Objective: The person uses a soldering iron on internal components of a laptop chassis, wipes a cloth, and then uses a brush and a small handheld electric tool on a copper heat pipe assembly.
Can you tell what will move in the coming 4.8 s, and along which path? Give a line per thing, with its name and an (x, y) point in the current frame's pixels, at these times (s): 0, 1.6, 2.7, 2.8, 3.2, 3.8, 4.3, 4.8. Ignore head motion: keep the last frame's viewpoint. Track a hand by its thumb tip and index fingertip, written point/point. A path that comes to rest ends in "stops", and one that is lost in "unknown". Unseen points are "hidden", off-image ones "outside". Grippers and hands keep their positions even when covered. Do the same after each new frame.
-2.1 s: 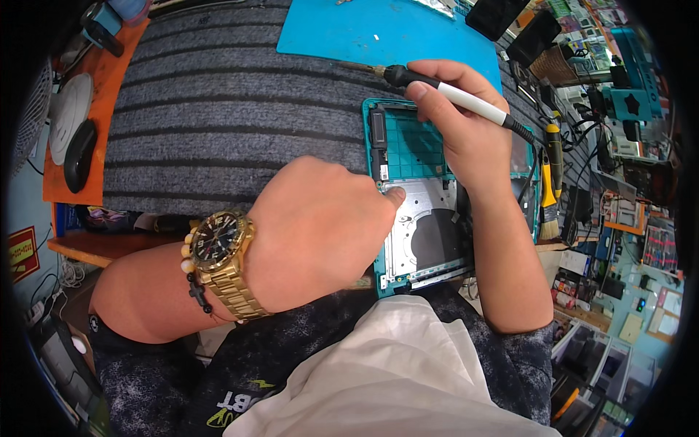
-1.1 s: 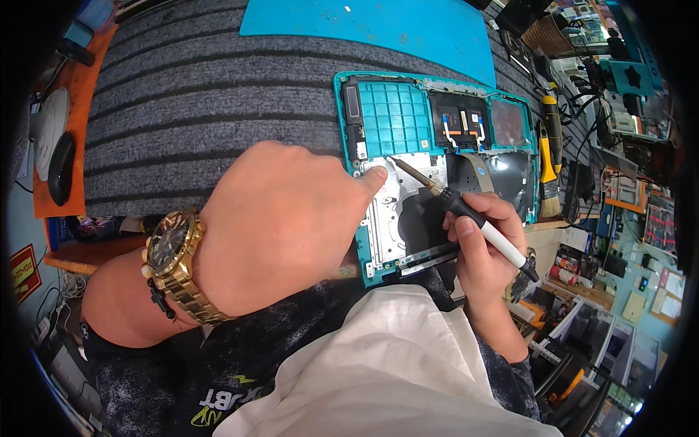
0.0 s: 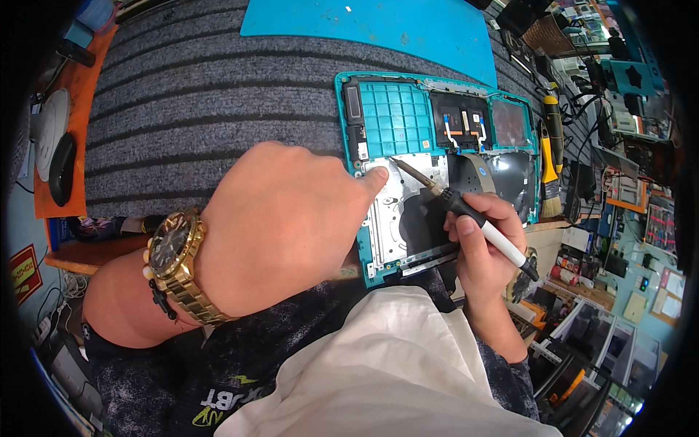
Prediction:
soldering iron with white and black handle: (470, 213) (472, 213) (445, 168) (434, 160) (544, 192) (572, 260) (555, 241) (548, 232)
teal laptop chassis: (449, 173) (449, 173) (449, 173) (449, 173) (449, 173) (466, 182) (443, 157) (459, 171)
left hand: (342, 208)/(381, 172) (340, 210)/(379, 174) (338, 209)/(389, 167) (338, 208)/(390, 167) (336, 209)/(381, 172) (345, 200)/(377, 173) (341, 225)/(330, 208) (358, 227)/(335, 241)
right hand: (458, 221)/(466, 200) (460, 217)/(465, 195) (422, 208)/(410, 185) (414, 205)/(401, 184) (475, 212)/(489, 200) (543, 252)/(567, 245) (522, 227)/(551, 221) (517, 223)/(545, 216)

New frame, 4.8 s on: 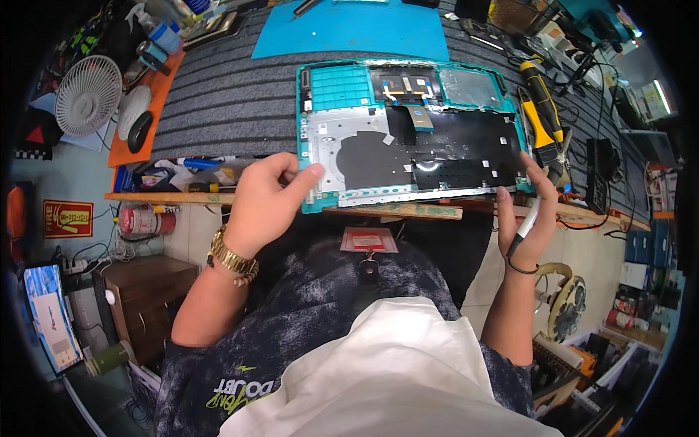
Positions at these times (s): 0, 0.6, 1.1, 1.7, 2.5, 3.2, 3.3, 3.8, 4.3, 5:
soldering iron with white and black handle: (543, 192) (560, 172) (474, 45) (531, 131) (533, 155) (556, 173) (580, 151) (541, 107) (527, 127) (539, 71)
teal laptop chassis: (410, 128) (390, 122) (374, 116) (409, 158) (424, 161) (416, 153) (416, 151) (421, 155) (429, 162) (416, 147)
left hand: (316, 171)/(303, 187) (271, 156)/(287, 148) (243, 160)/(260, 144) (302, 106)/(309, 107) (326, 114)/(323, 101) (341, 190)/(364, 131) (350, 194)/(367, 125) (358, 207)/(369, 121) (372, 200)/(375, 114) (379, 193)/(374, 110)
right hand: (505, 188)/(529, 169) (522, 170)/(546, 144) (447, 65)/(454, 37) (507, 146)/(516, 124) (515, 165)/(521, 142) (540, 169)/(543, 142) (569, 153)/(572, 128) (535, 109)/(535, 91) (514, 132)/(520, 110) (530, 71)/(529, 51)

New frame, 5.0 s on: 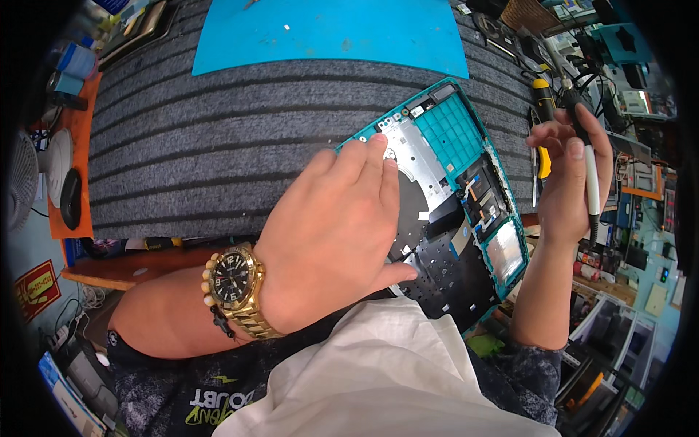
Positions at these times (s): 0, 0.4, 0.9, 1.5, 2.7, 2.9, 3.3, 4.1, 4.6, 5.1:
soldering iron with white and black handle: (584, 139) (574, 126) (573, 128) (556, 97) (507, 75) (500, 73) (512, 130) (486, 149) stops
left hand: (399, 271)/(389, 165) (421, 256)/(397, 159) (418, 238)/(399, 149) (408, 221)/(395, 150) (399, 220)/(395, 148) (399, 221)/(396, 147) (397, 218)/(393, 151) (398, 216)/(388, 153) unknown
right hand: (578, 141)/(575, 105) (569, 128)/(562, 95) (569, 125)/(561, 93) (546, 84)/(537, 68) unknown

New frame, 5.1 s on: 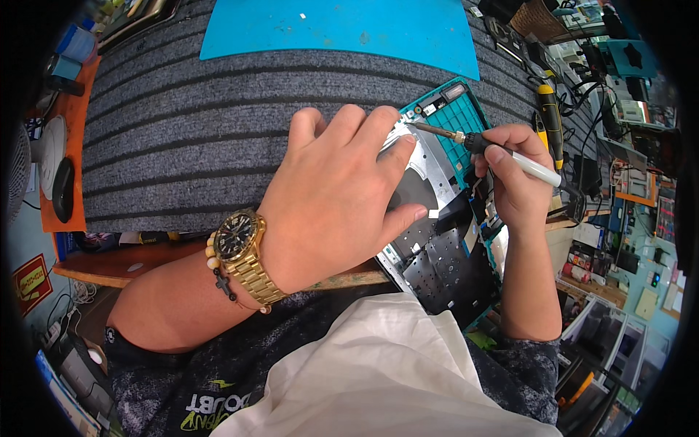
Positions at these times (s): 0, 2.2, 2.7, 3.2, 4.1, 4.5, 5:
soldering iron with white and black handle: (495, 150) (496, 151) (494, 150) (493, 151) (501, 146) (493, 133) (456, 127)
right hand: (487, 150)/(488, 135) (490, 152)/(490, 137) (489, 150)/(489, 137) (488, 151)/(488, 138) (498, 145)/(495, 130) (477, 152)/(470, 135) (454, 166)/(430, 142)

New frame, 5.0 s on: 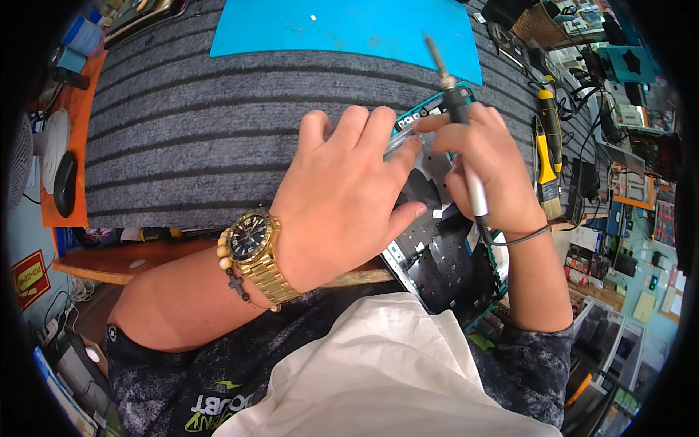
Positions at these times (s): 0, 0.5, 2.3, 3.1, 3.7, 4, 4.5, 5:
soldering iron with white and black handle: (462, 131) (553, 95) (515, 78) (509, 81) (505, 84) (504, 83) (515, 93) (523, 153)
right hand: (459, 169)/(438, 145) (557, 88)/(542, 58) (512, 77)/(509, 67) unknown

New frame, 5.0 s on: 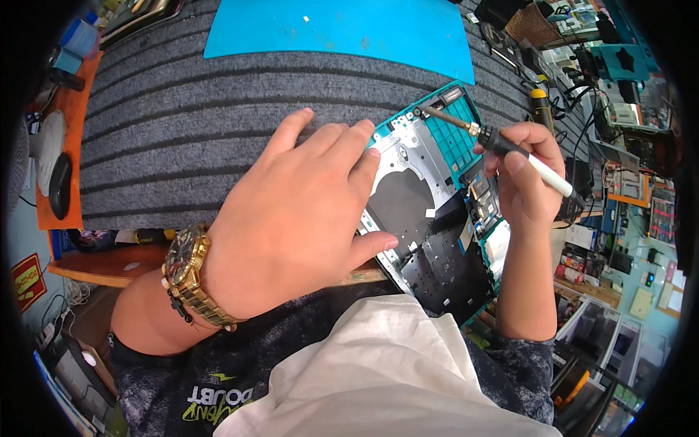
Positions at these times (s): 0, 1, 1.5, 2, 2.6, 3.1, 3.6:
soldering iron with white and black handle: (513, 150) (479, 165) stops
left hand: (380, 239)/(373, 159) (367, 226)/(366, 167) stops
right hand: (510, 155)/(506, 129) (475, 170)/(474, 149) stops

